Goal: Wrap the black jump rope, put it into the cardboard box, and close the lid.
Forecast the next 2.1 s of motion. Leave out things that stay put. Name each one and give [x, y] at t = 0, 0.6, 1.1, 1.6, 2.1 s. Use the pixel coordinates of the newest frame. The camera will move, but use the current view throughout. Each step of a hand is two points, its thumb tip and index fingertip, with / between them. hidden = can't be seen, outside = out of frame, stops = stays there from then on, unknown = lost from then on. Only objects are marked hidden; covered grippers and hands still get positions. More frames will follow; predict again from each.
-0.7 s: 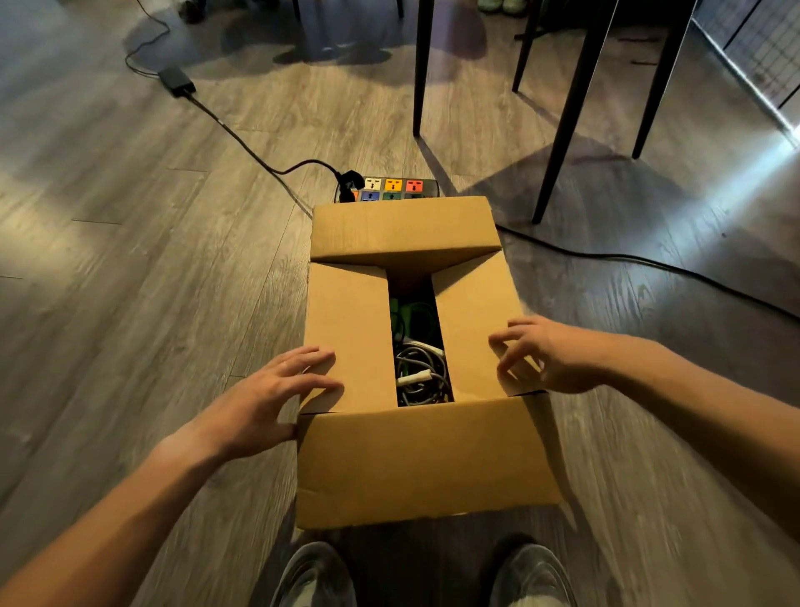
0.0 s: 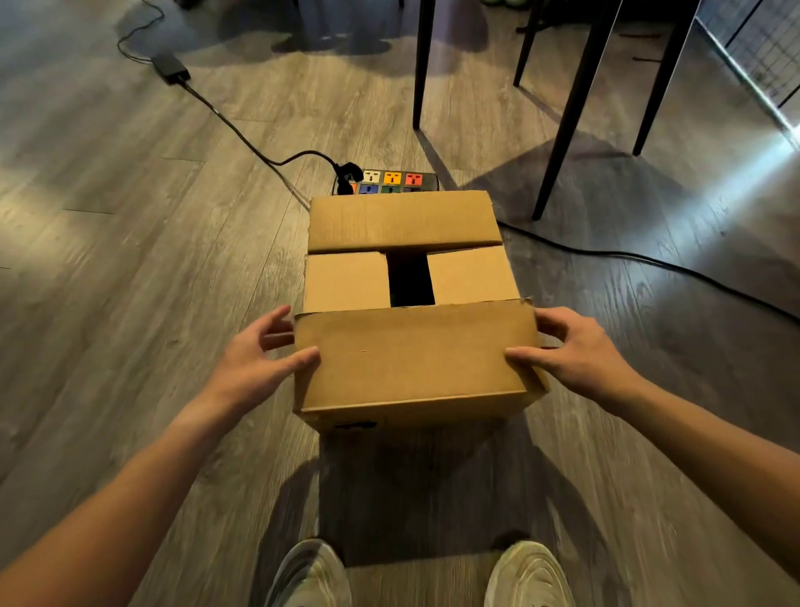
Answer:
left hand: [318, 354]/[297, 305] [262, 206]/[322, 227] [382, 346]/[364, 305] [366, 346]/[335, 304] [347, 378]/[325, 325]
right hand: [509, 353]/[521, 309] [504, 354]/[531, 303] [414, 348]/[407, 307] [469, 330]/[492, 296] [483, 373]/[504, 331]

